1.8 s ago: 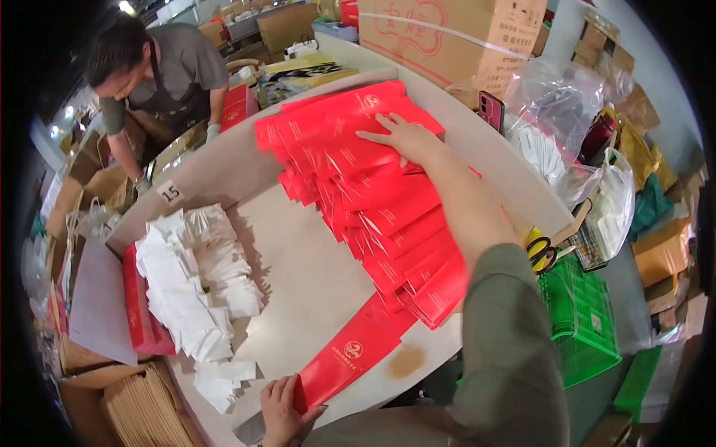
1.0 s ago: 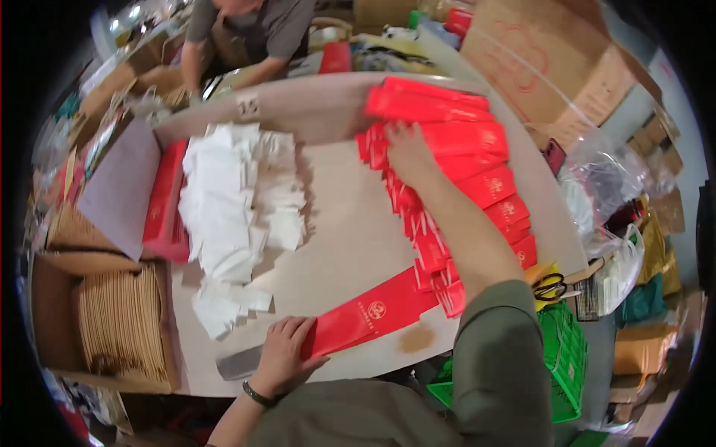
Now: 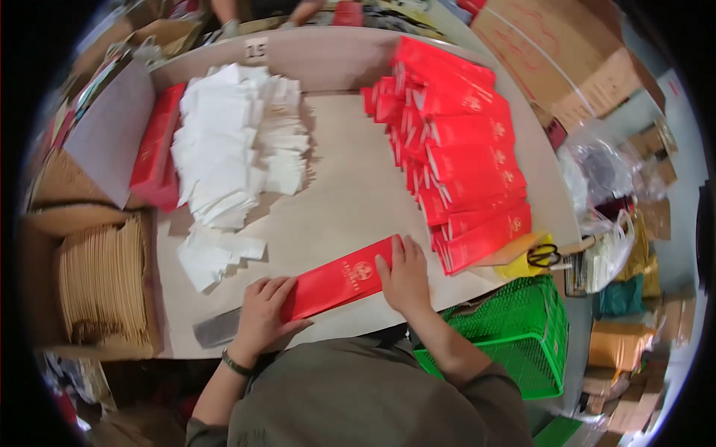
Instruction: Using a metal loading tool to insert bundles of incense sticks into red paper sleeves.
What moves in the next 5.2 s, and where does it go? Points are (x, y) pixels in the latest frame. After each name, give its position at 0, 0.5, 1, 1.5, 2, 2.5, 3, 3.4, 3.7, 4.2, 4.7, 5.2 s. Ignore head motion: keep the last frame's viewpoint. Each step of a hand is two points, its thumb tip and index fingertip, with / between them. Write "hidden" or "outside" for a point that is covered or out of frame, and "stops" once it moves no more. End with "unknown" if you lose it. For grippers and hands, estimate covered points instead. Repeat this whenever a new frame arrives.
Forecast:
metal loading tool: (224, 327) (195, 337) (195, 337) (195, 337) (195, 337) (227, 326) (234, 302) (248, 291) (249, 312) (230, 325) stops
red paper sleeve: hidden hidden hidden hidden hidden hidden (333, 287) (343, 281) (349, 277) (332, 285) (332, 285) (338, 284)
small white packet: hidden (256, 244) (248, 316) (252, 317) hidden hidden hidden hidden hidden hidden hidden hidden
small white packet: hidden hidden hidden hidden hidden hidden hidden hidden hidden hidden (240, 280) (241, 320)
left hand: (306, 324)/(295, 280) (142, 279)/(133, 272) (117, 309)/(116, 305) (237, 331)/(234, 327) (273, 307)/(265, 289) (260, 330)/(239, 300) (266, 342)/(258, 323) (273, 333)/(269, 314) (255, 344)/(230, 317) (157, 306)/(141, 292) (121, 308)/(121, 304) (200, 341)/(200, 335)
right hand: (383, 256)/(402, 235) (278, 251)/(279, 245) (278, 311)/(276, 309) (297, 329)/(300, 313) (295, 320)/(298, 303) (291, 321)/(279, 301) (359, 274)/(363, 249) (301, 312)/(306, 293) (288, 298)/(303, 296) (252, 205)/(258, 199) (262, 268)/(256, 264) (291, 323)/(287, 307)

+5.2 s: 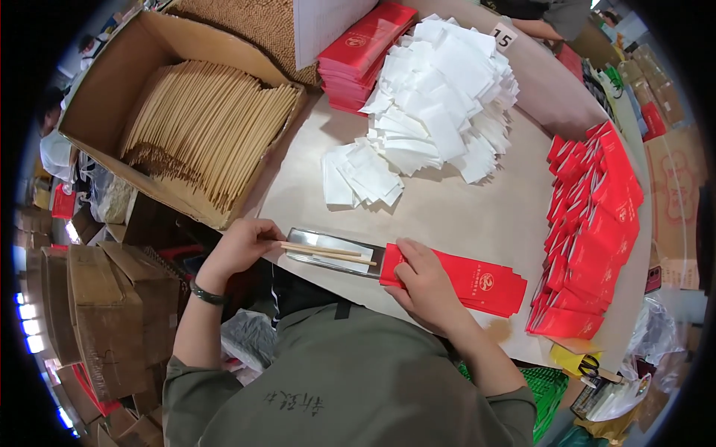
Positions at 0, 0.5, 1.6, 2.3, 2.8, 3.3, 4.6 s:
metal loading tool: (333, 253) (333, 253) (371, 233) (339, 251) (339, 251) (339, 251) (382, 245)
red paper sleeve: hidden (481, 283) (474, 274) (455, 279) (464, 279) (449, 286) hidden
small white packet: hidden hidden hidden (377, 181) (351, 253) (369, 249) hidden
bundle of wooden sticks: hidden hidden hidden hidden (213, 154) (367, 250) hidden
left hand: (282, 245)/(285, 239) (371, 253)/(371, 231) (349, 259)/(343, 226) (225, 159)/(222, 152) (216, 180)/(218, 173) (349, 243)/(351, 236) (358, 271)/(352, 235)
right hand: (389, 286)/(399, 270) (380, 276)/(387, 257) (411, 258)/(427, 267) (388, 184)/(392, 181) (385, 268)/(390, 262) (384, 280)/(395, 262) (416, 261)/(428, 267)

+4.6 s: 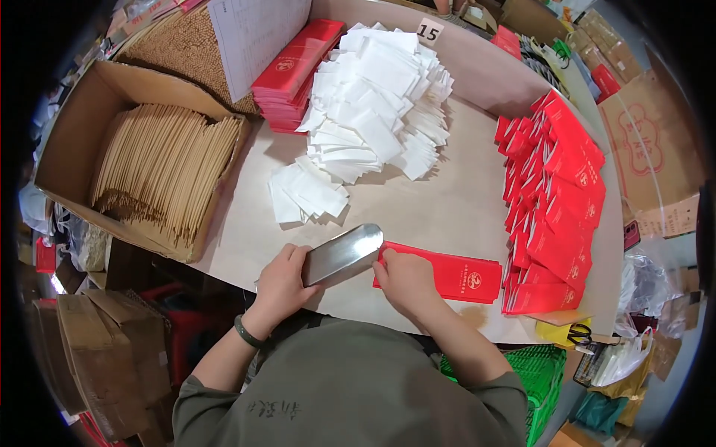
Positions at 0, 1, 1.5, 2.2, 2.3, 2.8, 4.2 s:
metal loading tool: (339, 255) (301, 264) (301, 264) (301, 264) (301, 264) (301, 264) (346, 248)
red paper sleeve: (442, 274) (426, 268) (416, 270) (426, 271) (429, 272) (414, 274) hidden
bundle of wooden sticks: hidden hidden hidden (178, 149) (214, 186) (314, 264) hidden
right hand: (375, 266)/(389, 269) (381, 232)/(387, 234) (387, 156)/(395, 147) (336, 261)/(337, 252) (339, 270)/(339, 260) (349, 292)/(357, 273) (377, 267)/(394, 269)

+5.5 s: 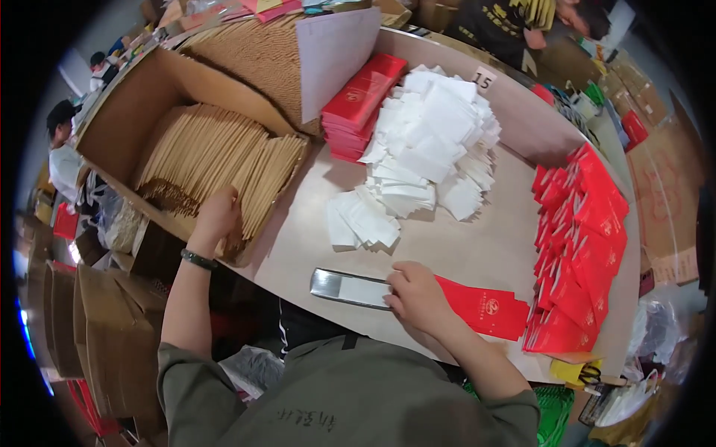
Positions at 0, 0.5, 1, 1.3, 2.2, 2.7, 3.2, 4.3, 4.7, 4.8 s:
metal loading tool: (352, 289) (352, 289) (352, 289) (352, 289) (426, 282) (389, 296) (369, 283) (369, 283) (374, 294) (374, 296)
red paper sleeve: (464, 306) (465, 311) (456, 318) (461, 323) hidden hidden hidden hidden hidden hidden
red paper sleeve: hidden hidden hidden (488, 310) (490, 316) (477, 312) (473, 314) (454, 323) (463, 327) (492, 316)
small white packet: (365, 292) (367, 293) (385, 286) hidden hidden hidden hidden hidden hidden hidden
bundle of wooden sticks: hidden (298, 229) (379, 285) hidden hidden hidden hidden hidden hidden hidden
left hand: (238, 207)/(235, 202) (273, 246)/(279, 240) (368, 286)/(367, 273) (406, 316)/(407, 283) (392, 312)/(391, 290) (378, 318)/(392, 277) (240, 211)/(236, 204) (374, 280)/(373, 268) (373, 307)/(380, 270) (365, 307)/(370, 275)
right hand: (393, 300)/(397, 288) (408, 323)/(419, 308) (398, 319)/(410, 301) (405, 318)/(408, 298) (430, 307)/(445, 303) (416, 299)/(422, 307) (400, 247)/(407, 246) (399, 316)/(412, 299) (399, 318)/(405, 310) (418, 312)/(422, 308)

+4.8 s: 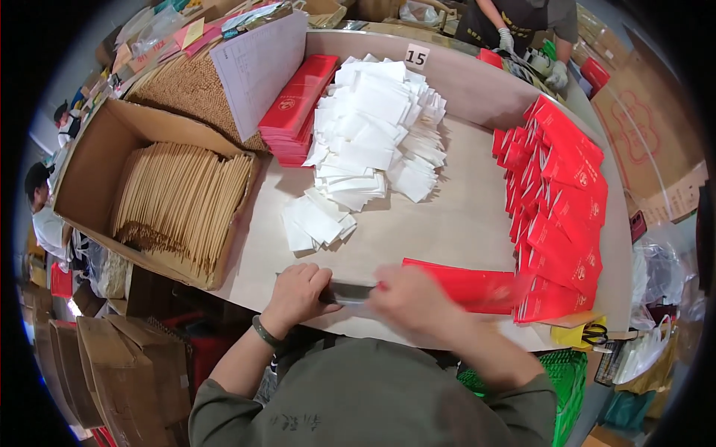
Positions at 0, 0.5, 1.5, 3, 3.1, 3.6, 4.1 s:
metal loading tool: (339, 293) (422, 271) (333, 289) (327, 277) (341, 289) (418, 265) (365, 277)
red paper sleeve: (464, 286) (470, 290) (438, 292) (442, 305) (445, 305) hidden hidden
left hand: (336, 305)/(331, 273) (393, 314)/(397, 292) (203, 233)/(198, 224) (361, 304)/(355, 266) (342, 305)/(336, 269) (390, 314)/(393, 294) (340, 309)/(333, 272)
right hand: (385, 301)/(388, 296) (409, 300)/(419, 283) (341, 235)/(350, 232) (378, 310)/(376, 290) (376, 311)/(374, 297) (427, 306)/(435, 282) (404, 275)/(414, 281)

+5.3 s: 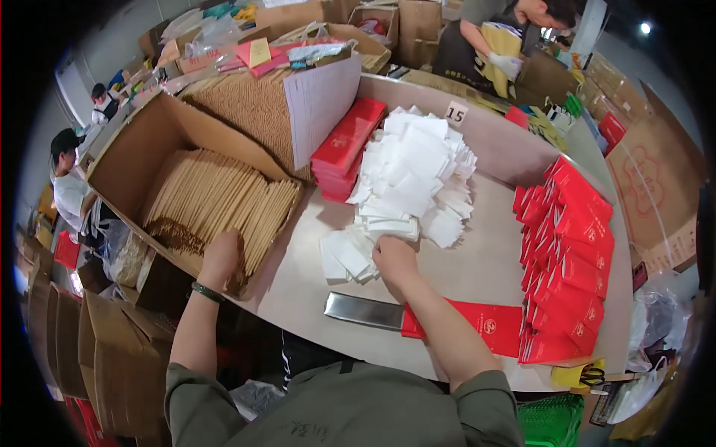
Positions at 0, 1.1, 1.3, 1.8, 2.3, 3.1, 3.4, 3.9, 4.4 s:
metal loading tool: (365, 311) (365, 311) (365, 311) (365, 311) (393, 278) (380, 310) (374, 297) (356, 319) (353, 319)
red paper sleeve: (464, 325) (463, 322) (459, 328) (460, 338) (554, 279) hidden hidden hidden hidden
red paper sleeve: hidden hidden hidden hidden (475, 319) (443, 323) (448, 320) (450, 320) (442, 318)
small white packet: (364, 248) (373, 305) (384, 323) hidden hidden hidden hidden hidden hidden
bundle of wooden sticks: hidden (344, 310) (369, 314) hidden hidden hidden hidden hidden hidden
left hand: (235, 244)/(234, 243) (302, 303)/(304, 298) (342, 312)/(346, 308) (391, 319)/(394, 305) (366, 312)/(350, 293) (366, 361)/(378, 340) (349, 331)/(345, 309) (332, 348)/(327, 313) (354, 334)/(360, 304)
right hand: (376, 253)/(381, 253) (406, 336)/(415, 325) (398, 338)/(406, 325) (400, 334)/(403, 316) (494, 280)/(501, 284) (396, 344)/(396, 325) (397, 330)/(411, 326) (394, 324)/(401, 325) (384, 319)/(392, 322)

